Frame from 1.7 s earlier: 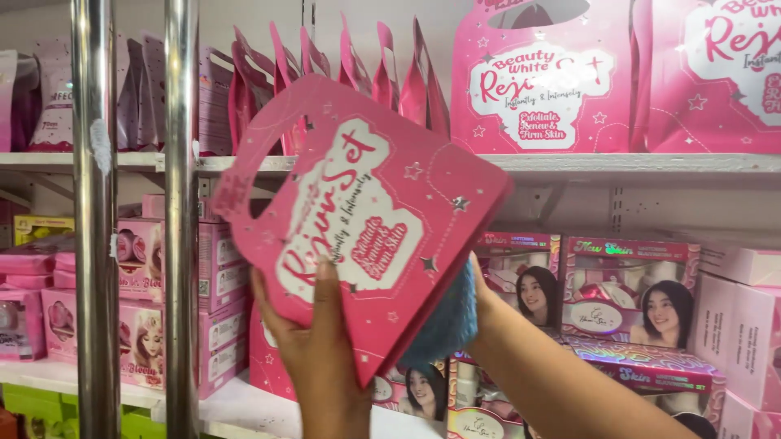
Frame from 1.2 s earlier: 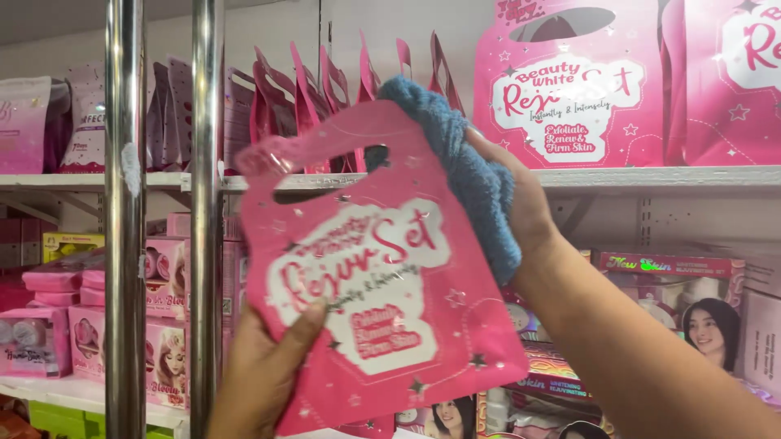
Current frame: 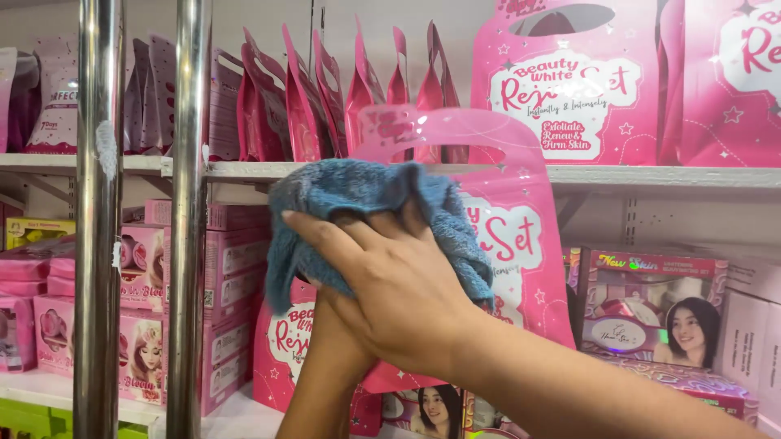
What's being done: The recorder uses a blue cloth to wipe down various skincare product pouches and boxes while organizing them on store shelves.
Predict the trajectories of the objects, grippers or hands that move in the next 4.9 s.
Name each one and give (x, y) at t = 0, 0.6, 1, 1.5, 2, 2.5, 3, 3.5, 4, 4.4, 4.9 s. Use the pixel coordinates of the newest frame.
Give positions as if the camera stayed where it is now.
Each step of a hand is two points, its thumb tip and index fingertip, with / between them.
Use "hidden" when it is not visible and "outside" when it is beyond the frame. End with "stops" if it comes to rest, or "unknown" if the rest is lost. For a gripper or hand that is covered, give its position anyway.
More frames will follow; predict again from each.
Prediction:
blue cloth: (366, 207) (434, 185) (365, 125) (425, 111) (479, 135) (371, 110) (406, 123) (388, 122) (403, 141) (407, 144) (405, 147)
pink Rejuv Set pouch: (476, 238) (379, 211) (415, 246) (341, 193) (367, 185) (103, 26) (211, 28) (247, 64) (261, 94) (262, 100) (257, 103)
left hand: (408, 286)/(364, 223) (374, 248)/(290, 169) (402, 272)/(317, 182) (316, 247)/(220, 180) (330, 284)/(304, 225) (162, 135)/outside (231, 104)/outside (249, 121)/(231, 55) (265, 160)/(247, 85) (261, 166)/(246, 101) (259, 158)/(246, 112)
right hand: (326, 276)/(306, 200) (430, 237)/(416, 167) (359, 171)/(348, 88) (417, 148)/(449, 66) (436, 117)/(436, 111) (351, 122)/(374, 91) (324, 147)/(292, 125) (320, 154)/(310, 147) (319, 169)/(306, 152) (318, 173)/(304, 153) (316, 175)/(306, 154)

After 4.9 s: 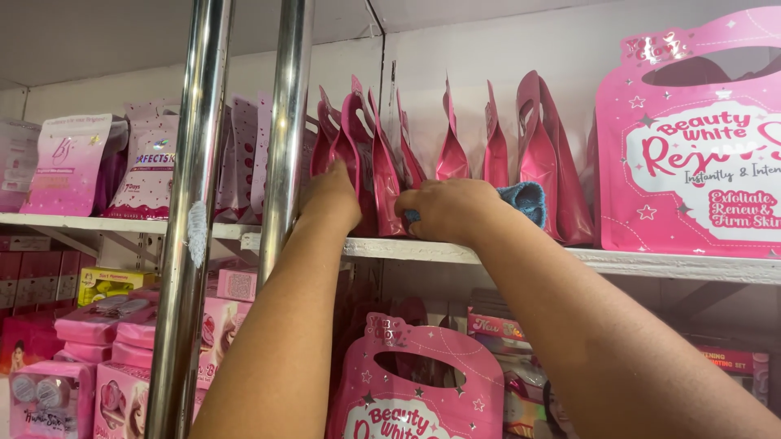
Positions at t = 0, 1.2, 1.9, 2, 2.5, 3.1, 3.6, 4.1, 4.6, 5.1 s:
blue cloth: (521, 205) (539, 213) (446, 194) (446, 196) (463, 167) (507, 186) (653, 234) outside outside hidden
pink Rejuv Set pouch: (347, 152) (365, 152) stops
pink Rejuv Set pouch: (384, 177) (386, 161) (388, 158) (390, 154) (383, 134) (385, 102) hidden outside outside outside
left hand: (342, 210)/(332, 161) (380, 204)/(361, 199) (398, 208)/(362, 199) (400, 202)/(366, 195) (396, 194)/(336, 146) (346, 187)/(299, 133) outside/(316, 346) outside outside outside
right hand: (412, 234)/(399, 209) (431, 217)/(424, 187) (439, 208)/(450, 174) (439, 198)/(465, 163) (465, 182)/(492, 139) (526, 227)/(531, 171) (658, 281)/(712, 199) outside outside unknown

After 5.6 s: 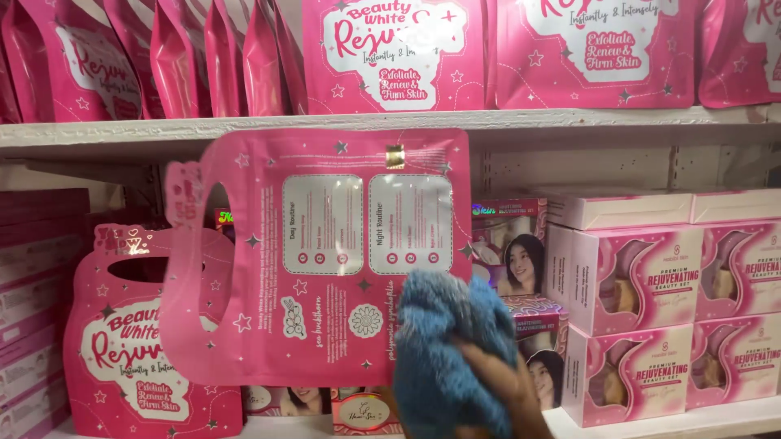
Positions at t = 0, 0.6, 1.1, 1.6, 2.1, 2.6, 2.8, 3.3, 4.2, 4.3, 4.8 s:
blue cloth: (451, 341) (520, 246) (537, 205) (538, 234) (547, 202) (557, 276) (568, 226) (562, 272) (608, 221) (655, 221) (501, 316)
pink Rejuv Set pouch: (330, 256) (366, 258) (368, 254) (376, 226) (415, 247) (402, 235) (429, 247) (380, 232) (468, 229) (500, 227) (406, 281)
left hand: (419, 339)/(406, 313) (444, 320)/(430, 300) (461, 344)/(443, 318) (362, 328)/(339, 288) (383, 329)/(358, 286) (371, 312)/(331, 256) (390, 327)/(361, 277) (345, 319)/(291, 253) (412, 313)/(333, 223) (440, 323)/(353, 236) outside/(411, 273)
right hand: (489, 347)/(501, 295) (518, 301)/(526, 248) (510, 251)/(550, 195) (505, 276)/(513, 225) (532, 237)/(525, 204) (546, 310)/(534, 278) (542, 270)/(538, 230) (566, 292)/(544, 243) (587, 244)/(560, 231) (631, 244)/(608, 222) (516, 366)/(508, 271)

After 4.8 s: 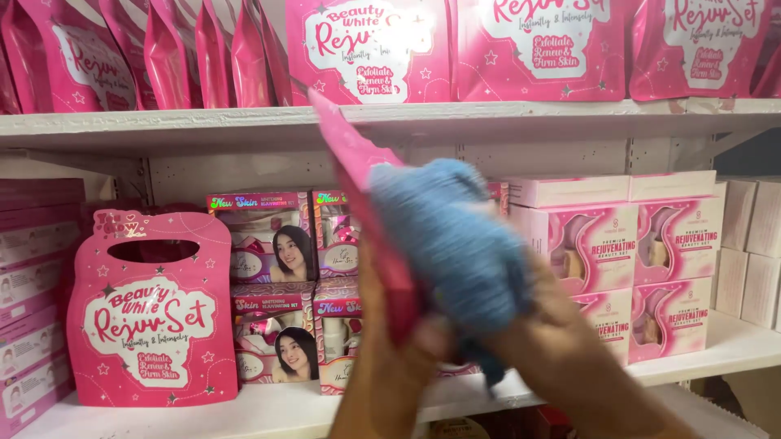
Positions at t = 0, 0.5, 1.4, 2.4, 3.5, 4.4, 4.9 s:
blue cloth: (454, 250) (403, 196) (508, 176) (462, 126) (466, 132) (379, 248) (415, 135)
pink Rejuv Set pouch: (372, 219) (341, 230) (379, 176) (342, 179) (348, 180) (215, 182) (234, 169)
left hand: (449, 331)/(379, 223) (374, 356)/(372, 288) (343, 264)/(342, 217) (337, 245)/(327, 219) (333, 246)/(319, 221) (333, 239)/(300, 221) (341, 255)/(300, 225)
right hand: (466, 288)/(459, 213) (411, 265)/(405, 173) (476, 189)/(480, 164) (445, 157)/(452, 111) (454, 153)/(445, 107) (327, 208)/(326, 186) (381, 135)/(374, 125)

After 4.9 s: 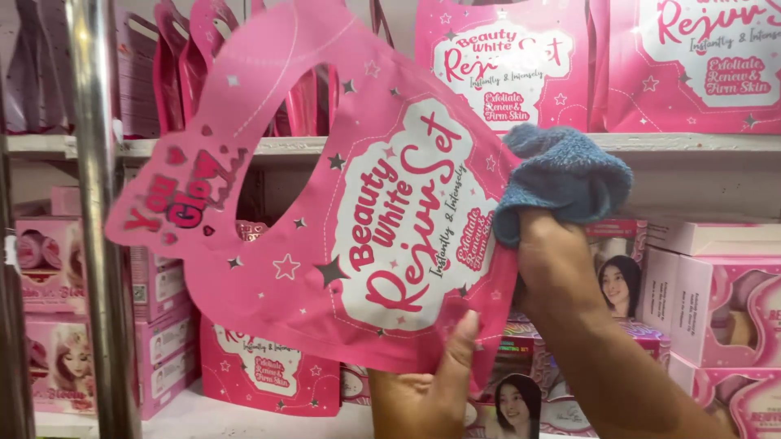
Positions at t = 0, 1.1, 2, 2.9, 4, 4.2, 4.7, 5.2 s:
blue cloth: (561, 177) (309, 120) (310, 131) (299, 153) (330, 140) (324, 131) (320, 103) (328, 133)
pink Rejuv Set pouch: (354, 207) (160, 15) (235, 78) (234, 97) (229, 79) (229, 79) (229, 79) hidden
pink Rejuv Set pouch: (251, 80) (251, 80) (251, 80) (251, 80) (251, 80) (248, 88) (234, 82) (210, 76)
left hand: (465, 319)/(416, 274) (189, 95)/(117, 31) (224, 112)/(198, 76) (237, 146)/(211, 123) (287, 157)/(267, 151) (292, 142)/(267, 157) (267, 135)/(256, 133) (248, 112)/(230, 104)
right hand: (518, 175)/(506, 160) (343, 139)/(313, 96) (333, 145)/(321, 112) (321, 156)/(314, 141) (344, 144)/(358, 145) (343, 129)/(347, 122) (342, 125)/(334, 84) (340, 139)/(341, 120)

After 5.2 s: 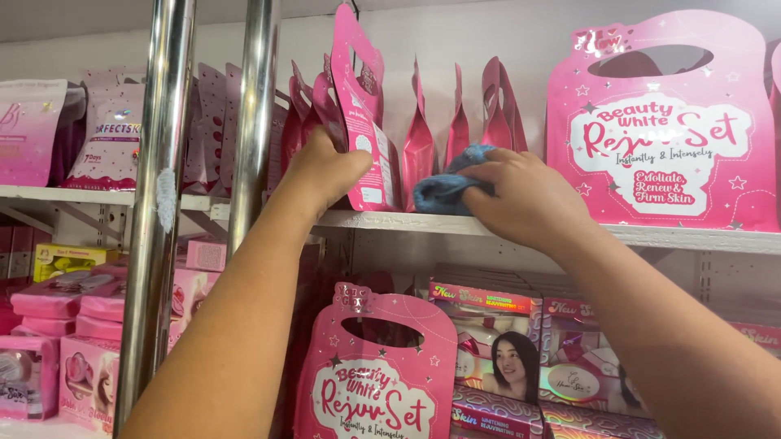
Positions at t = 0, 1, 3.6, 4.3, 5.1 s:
blue cloth: (451, 185) (500, 175) outside outside outside
pink Rejuv Set pouch: (364, 128) (224, 129) (605, 416) outside (753, 428)
left hand: (366, 161)/(346, 150) (269, 231)/(244, 171) outside outside outside/(664, 436)
right hand: (468, 194)/(467, 170) (532, 219)/(524, 175) outside outside outside

